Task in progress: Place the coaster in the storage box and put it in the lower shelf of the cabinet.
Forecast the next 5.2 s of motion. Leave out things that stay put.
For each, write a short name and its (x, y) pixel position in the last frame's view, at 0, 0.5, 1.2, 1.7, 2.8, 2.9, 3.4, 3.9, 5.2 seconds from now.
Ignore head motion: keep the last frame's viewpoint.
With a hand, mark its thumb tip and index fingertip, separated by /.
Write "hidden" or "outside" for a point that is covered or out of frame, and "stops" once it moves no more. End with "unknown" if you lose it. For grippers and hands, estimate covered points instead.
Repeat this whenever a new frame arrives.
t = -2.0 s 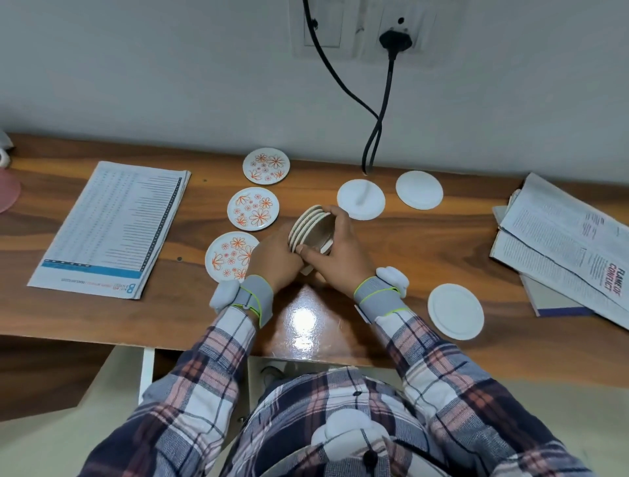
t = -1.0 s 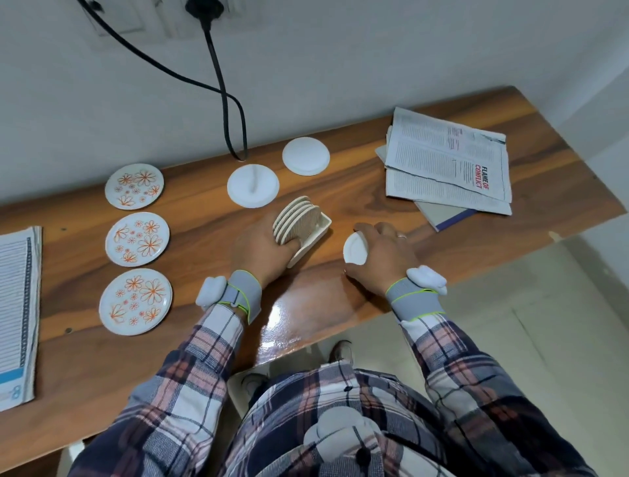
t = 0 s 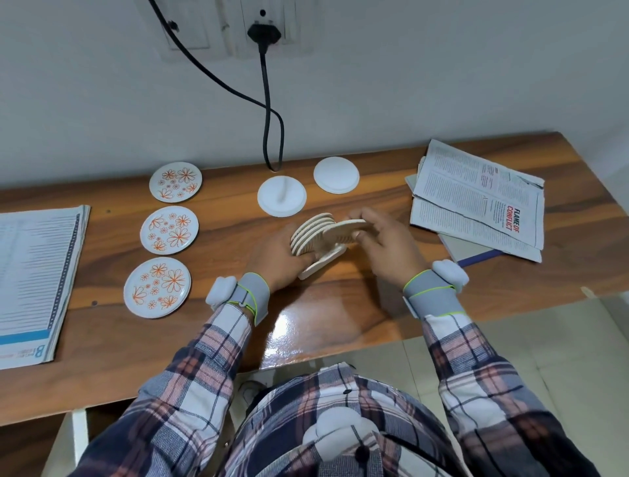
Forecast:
cream coaster holder with coasters: (316, 246) (315, 246) (254, 246) (256, 241) (264, 234) (264, 234) (264, 232) (265, 232) (259, 234)
white coaster with brown face: (345, 230) (325, 245) (256, 247) (257, 241) (265, 230) (265, 230) (265, 229) (265, 231) (251, 236)
white coaster with orange flowers: (282, 196) (282, 196) (284, 214) (288, 214) (313, 231) (318, 232) stops
white coaster with orange flowers: (336, 175) (336, 175) (336, 175) (336, 175) (336, 175) (336, 175) (347, 196) (359, 204) (353, 223)
left hand: (316, 253)/(312, 227) (322, 252)/(310, 232) (254, 252)/(237, 240) (254, 246)/(240, 235) (262, 237)/(248, 232) (263, 237)/(248, 232) (262, 238)/(247, 233) (263, 237)/(249, 232) (255, 263)/(220, 222)
right hand: (357, 233)/(342, 221) (335, 249)/(329, 223) (287, 235)/(293, 226) (284, 237)/(295, 199) (317, 212)/(311, 202) (325, 205)/(322, 188) (335, 209)/(353, 194) (362, 195)/(367, 179) (261, 230)/(252, 202)

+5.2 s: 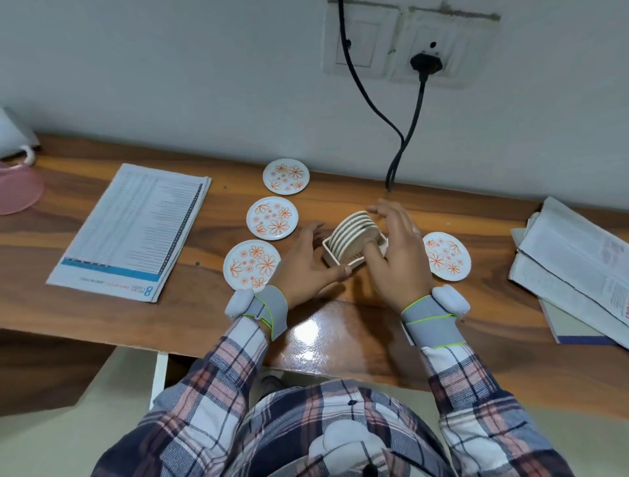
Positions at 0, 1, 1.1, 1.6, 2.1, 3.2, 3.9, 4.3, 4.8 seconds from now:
printed booklet with blue stripe: (133, 231) (133, 231) (133, 231) (131, 212) (126, 214) (141, 215) stops
left hand: (351, 270)/(324, 222) (155, 265)/(105, 247) (144, 257)/(90, 242) (136, 246)/(86, 242) (137, 246)/(89, 242) (138, 247)/(104, 239) (257, 278)/(221, 250) (487, 255)/(450, 217) (590, 300)/(565, 253)
right hand: (372, 242)/(369, 213) (174, 269)/(170, 242) (166, 264)/(169, 236) (141, 226)/(181, 192) (143, 210)/(145, 204) (168, 263)/(165, 249) (264, 273)/(247, 265) (488, 256)/(474, 238) (581, 282)/(591, 259)

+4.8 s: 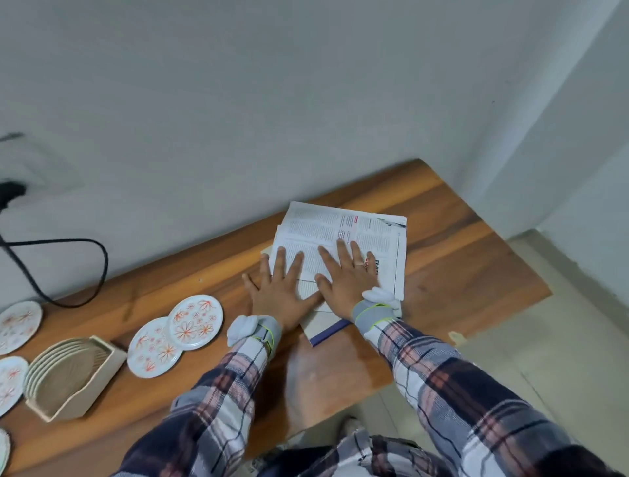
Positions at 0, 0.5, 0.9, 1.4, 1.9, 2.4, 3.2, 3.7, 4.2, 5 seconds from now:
cream coaster holder with coasters: (73, 378) (73, 378) (73, 378) (73, 378) (68, 376) (41, 418) outside hidden hidden hidden
left hand: (325, 290)/(300, 254) (319, 290)/(298, 254) (254, 317)/(224, 274) (62, 430)/outside (82, 402)/(39, 385) (59, 450)/(1, 432) outside unknown
right hand: (319, 274)/(324, 246) (318, 274)/(323, 246) (239, 293)/(242, 263) (47, 408)/(51, 354) (78, 398)/(78, 340) (62, 433)/(53, 392) outside unknown

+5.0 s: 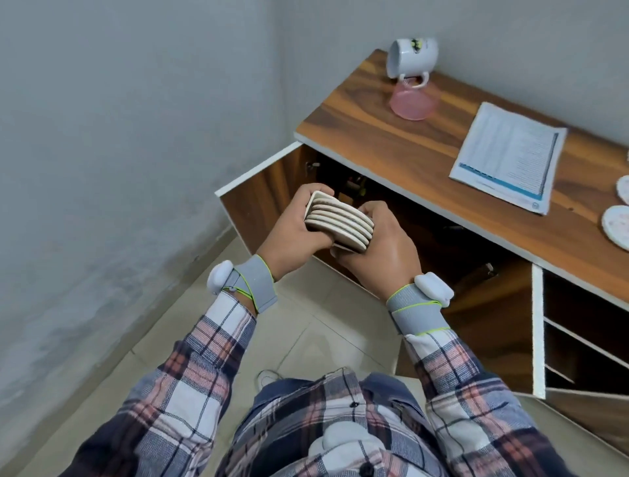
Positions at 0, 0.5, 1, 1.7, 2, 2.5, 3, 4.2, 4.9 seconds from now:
cream coaster holder with coasters: (338, 221) (403, 171) (417, 136) (403, 141) (427, 193) (439, 249) (391, 254) (434, 247) (450, 250)
left hand: (328, 242)/(332, 201) (392, 198)/(401, 150) (415, 127)/(423, 124) (402, 149)/(425, 147) (416, 202)/(441, 202) (422, 251)/(438, 254) (382, 262)/(385, 255) (422, 259)/(424, 263) (421, 260)/(422, 264)
right hand: (333, 244)/(356, 218) (391, 196)/(420, 175) (400, 169)/(434, 151) (392, 179)/(427, 172) (411, 221)/(441, 220) (411, 267)/(432, 271) (369, 267)/(383, 271) (423, 257)/(434, 264) (424, 259)/(443, 266)

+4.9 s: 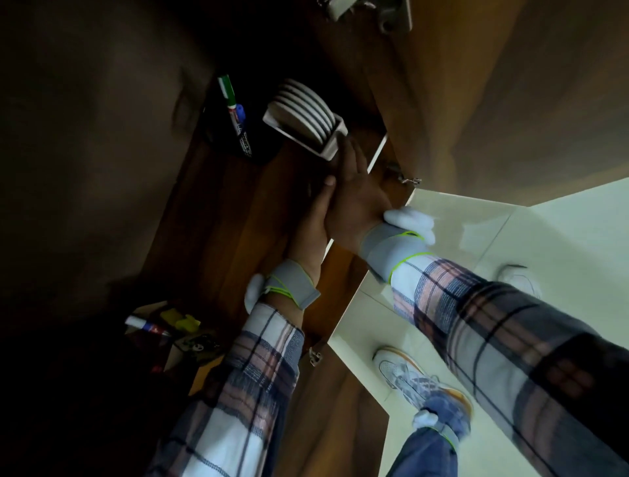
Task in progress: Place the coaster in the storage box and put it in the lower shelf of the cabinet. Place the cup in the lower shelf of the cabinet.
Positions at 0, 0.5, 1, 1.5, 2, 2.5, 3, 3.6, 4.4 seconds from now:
left hand: (329, 187)/(338, 179) (369, 301)/(381, 300) outside unknown
right hand: (326, 180)/(342, 134) (353, 305)/(348, 286) outside/(338, 469) unknown

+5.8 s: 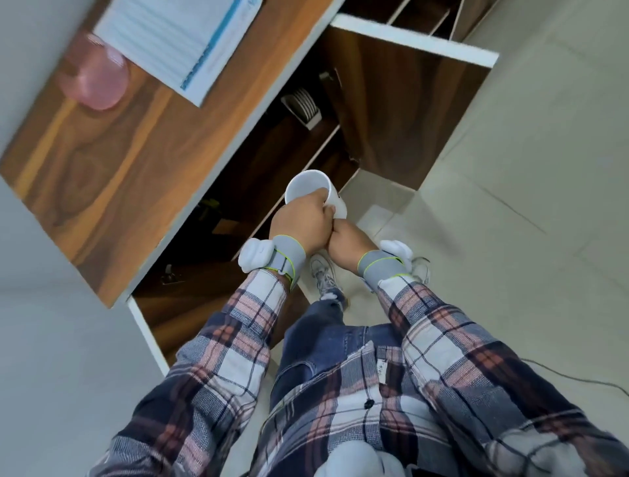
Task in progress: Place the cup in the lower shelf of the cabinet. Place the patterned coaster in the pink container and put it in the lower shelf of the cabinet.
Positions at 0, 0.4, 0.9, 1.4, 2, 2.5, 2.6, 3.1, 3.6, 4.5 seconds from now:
white Batman mug: (314, 194) (278, 213) (274, 205) (258, 189) (235, 172) (228, 169) (228, 169) (228, 172) (228, 172) hidden
left hand: (329, 202)/(322, 207) (292, 221)/(290, 220) (285, 212)/(283, 207) (267, 193)/(261, 178) (235, 185)/(228, 170) (240, 192)/(235, 171) (245, 197)/(235, 173) (260, 198)/(244, 172) (274, 207)/(268, 192) (127, 90)/(123, 80)
right hand: (327, 234)/(319, 238) (290, 246)/(286, 253) (284, 234)/(282, 238) (265, 211)/(264, 213) (245, 189)/(248, 176) (250, 198)/(248, 187) (255, 200)/(253, 188) (260, 200)/(259, 188) (280, 211)/(270, 199) (141, 91)/(136, 84)

